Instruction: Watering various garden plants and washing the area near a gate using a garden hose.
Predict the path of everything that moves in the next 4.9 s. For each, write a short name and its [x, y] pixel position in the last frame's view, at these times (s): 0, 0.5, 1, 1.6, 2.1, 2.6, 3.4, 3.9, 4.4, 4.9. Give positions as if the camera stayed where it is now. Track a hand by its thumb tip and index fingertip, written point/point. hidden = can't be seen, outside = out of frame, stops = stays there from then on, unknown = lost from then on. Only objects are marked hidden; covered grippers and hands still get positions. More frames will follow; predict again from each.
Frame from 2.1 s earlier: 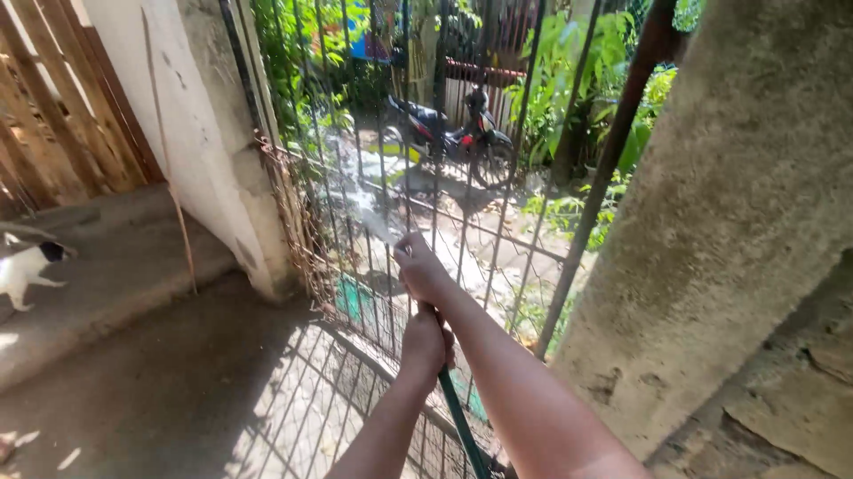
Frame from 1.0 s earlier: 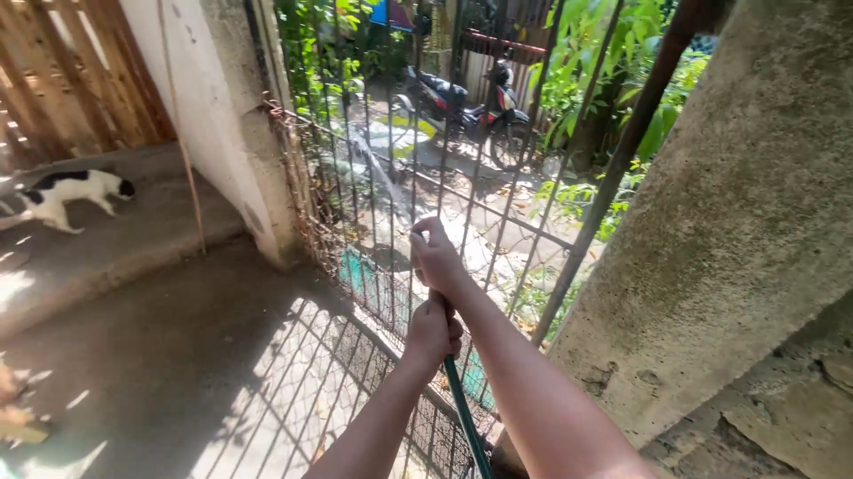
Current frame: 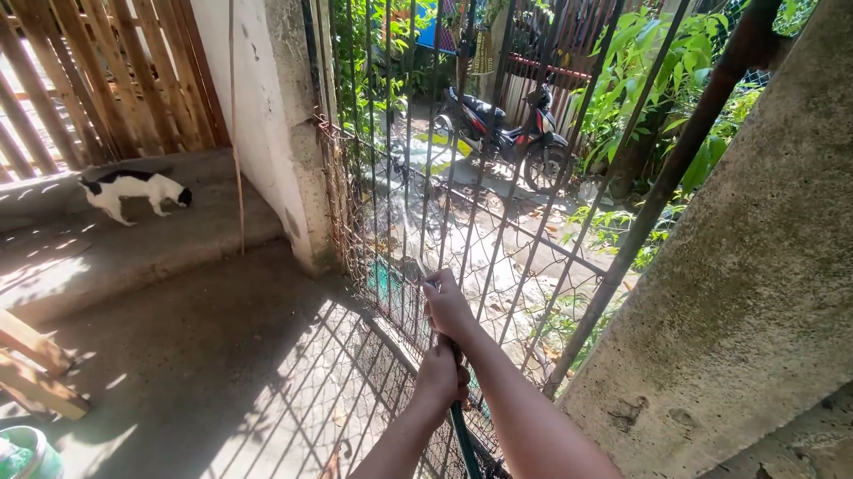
green garden hose: [457, 418] [458, 436] [427, 444] [395, 455] [447, 333] [427, 321] [407, 413] [391, 417] [369, 441] outside
left hand: [442, 329]/[454, 364] [445, 350]/[458, 381] [461, 372]/[453, 402] [442, 393]/[432, 431] [471, 315]/[462, 348] [445, 289]/[432, 319] [451, 360]/[431, 386] [439, 359]/[422, 385] [428, 393]/[405, 423] outside
right hand: [426, 284]/[427, 282] [437, 303]/[438, 301] [499, 335]/[509, 339] [483, 353]/[495, 358] [498, 271]/[511, 275] [489, 267]/[502, 270] [493, 347]/[502, 355] [479, 342]/[487, 347] [474, 372]/[481, 378] outside

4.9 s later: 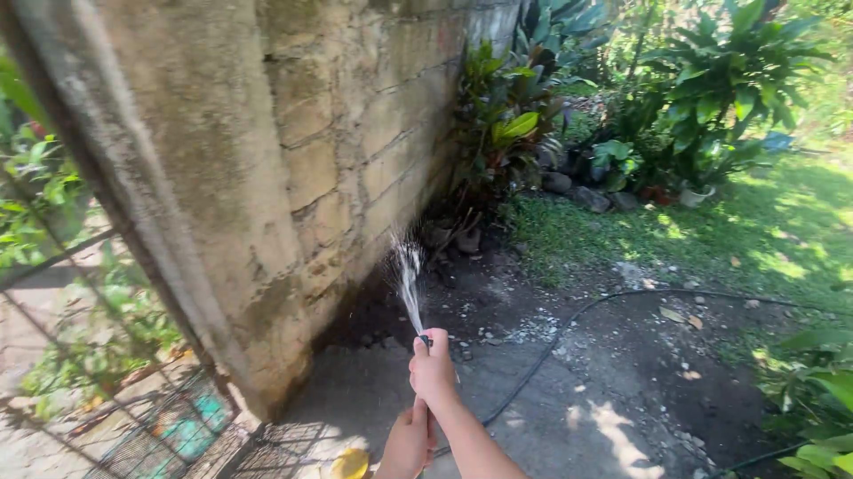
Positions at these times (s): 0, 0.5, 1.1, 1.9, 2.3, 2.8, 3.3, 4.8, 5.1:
green garden hose: [429, 423] [506, 373] [516, 359] [526, 294] [528, 275] [623, 268] [734, 363] outside outside
left hand: [418, 396]/[429, 425] [505, 383]/[511, 397] [526, 288]/[533, 311] [528, 233]/[537, 252] [538, 218]/[545, 233] [612, 273]/[608, 290] [706, 343]/[677, 350] outside outside
right hand: [416, 340]/[421, 336] [505, 316]/[504, 316] [524, 246]/[523, 248] [516, 206]/[517, 207] [529, 184]/[529, 185] [657, 230]/[658, 232] [814, 368]/[797, 368] outside outside

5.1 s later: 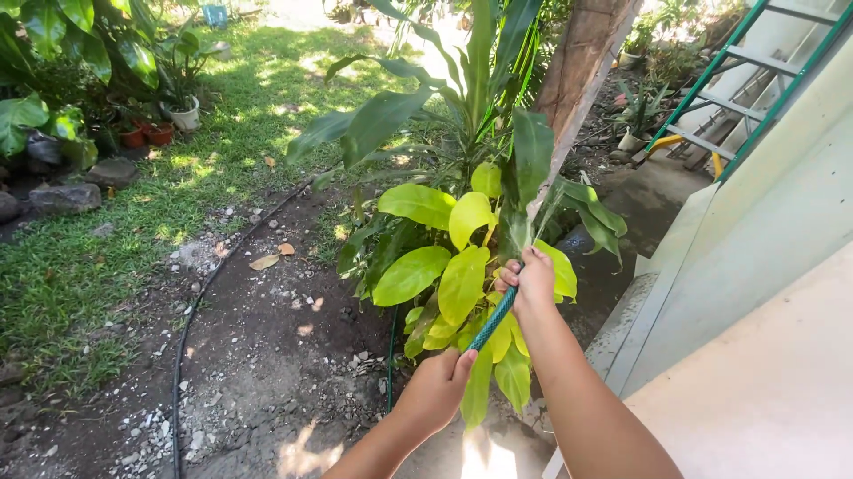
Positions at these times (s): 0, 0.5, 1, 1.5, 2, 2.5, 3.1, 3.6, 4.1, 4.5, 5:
green garden hose: [493, 321] [463, 381] [453, 396] [450, 391] [444, 398] [464, 419] [440, 460] [433, 400] [444, 349] [418, 340] [355, 342]
left hand: [474, 356]/[459, 383] [441, 408]/[428, 441] [427, 428]/[418, 454] [424, 421]/[413, 459] [418, 429]/[405, 465] [435, 445]/[422, 475] outside [411, 431]/[398, 460] [427, 380]/[410, 408] [402, 374]/[389, 402] [331, 373]/[323, 404]
right hand: [525, 246]/[525, 247] [491, 319]/[489, 323] [494, 326]/[487, 339] [487, 320]/[485, 324] [478, 336]/[473, 342] [502, 361]/[495, 367] [471, 399]/[466, 410] [467, 336]/[466, 335] [480, 271]/[479, 271] [441, 260]/[441, 260] [386, 270]/[387, 271]

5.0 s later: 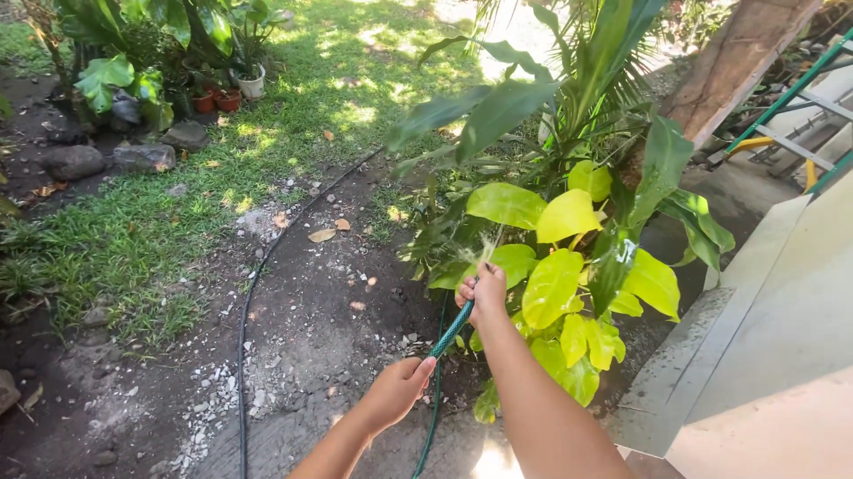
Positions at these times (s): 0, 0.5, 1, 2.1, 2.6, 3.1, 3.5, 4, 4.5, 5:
green garden hose: [452, 330] [445, 270] [426, 143] [480, 163] [377, 210] [380, 235] [365, 248] [338, 277] [344, 294] [360, 284]
left hand: [432, 360]/[422, 389] [413, 312]/[397, 330] [367, 157]/[342, 182] [438, 174]/[411, 177] [336, 233]/[316, 255] [335, 255]/[312, 281] [319, 267]/[299, 292] [291, 288]/[269, 314] [297, 309]/[277, 334] [308, 312]/[290, 314]
right hand: [483, 260]/[482, 261] [531, 182]/[534, 183] [555, 92]/[550, 93] [584, 136]/[582, 136] [461, 143]/[463, 147] [466, 177]/[468, 179] [455, 203]/[459, 207] [428, 246]/[433, 246] [435, 252]/[443, 256] [466, 244]/[472, 246]

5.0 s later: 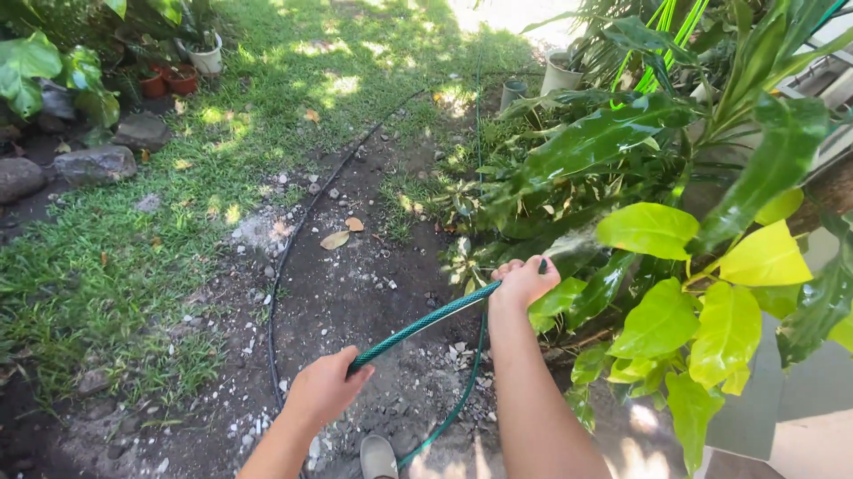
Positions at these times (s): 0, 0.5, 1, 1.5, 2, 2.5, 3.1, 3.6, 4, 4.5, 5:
green garden hose: [424, 322] [410, 310] [397, 292] [362, 264] [391, 219] [420, 207] [450, 206] [508, 114] [514, 155] [505, 161] [480, 143]
left hand: [374, 370]/[350, 374] [357, 348]/[343, 349] [339, 318]/[328, 320] [305, 278]/[300, 275] [337, 224]/[333, 221] [373, 205]/[371, 214] [411, 205]/[407, 211] [468, 91]/[459, 86] [475, 134]/[464, 133] [468, 134]/[459, 138] [443, 119]/[434, 123]
right hand: [534, 256]/[539, 258] [505, 245]/[509, 246] [493, 236]/[498, 237] [461, 222]/[466, 224] [493, 198]/[494, 204] [515, 188]/[515, 195] [541, 190]/[545, 194] [603, 151]/[594, 148] [604, 176]/[597, 174] [593, 187]/[583, 184] [562, 159]/[554, 158]

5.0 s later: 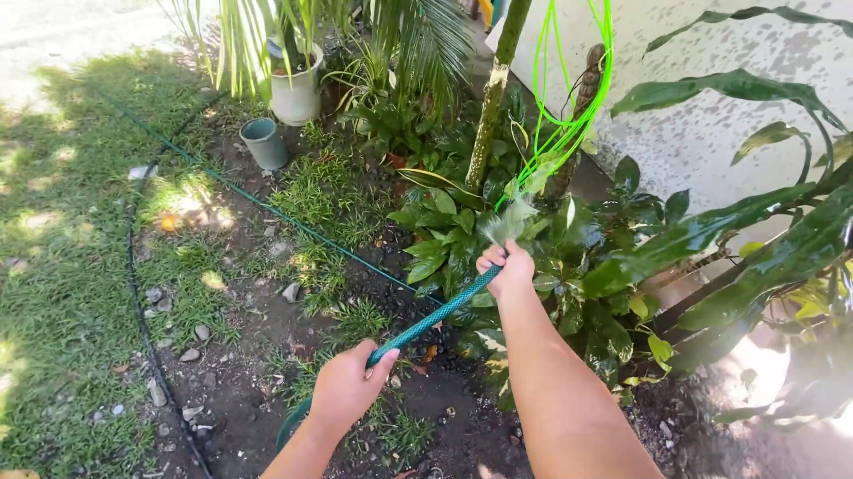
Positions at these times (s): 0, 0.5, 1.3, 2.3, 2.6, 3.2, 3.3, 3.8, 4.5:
green garden hose: [437, 315] [405, 339] [463, 347] [511, 327] [488, 316] [457, 308] [455, 311] [444, 315] [436, 315]
left hand: [395, 354]/[375, 366] [355, 382]/[335, 394] [431, 375]/[404, 393] [472, 361]/[448, 373] [445, 357]/[424, 367] [407, 351]/[395, 363] [405, 356]/[394, 368] [397, 363]/[387, 377] [392, 366]/[373, 379]
right hand: [513, 242]/[506, 248] [482, 262]/[475, 270] [527, 283]/[524, 290] [577, 244]/[575, 244] [556, 229]/[553, 226] [533, 215]/[530, 217] [531, 215]/[529, 216] [509, 204]/[507, 202] [492, 198]/[491, 197]

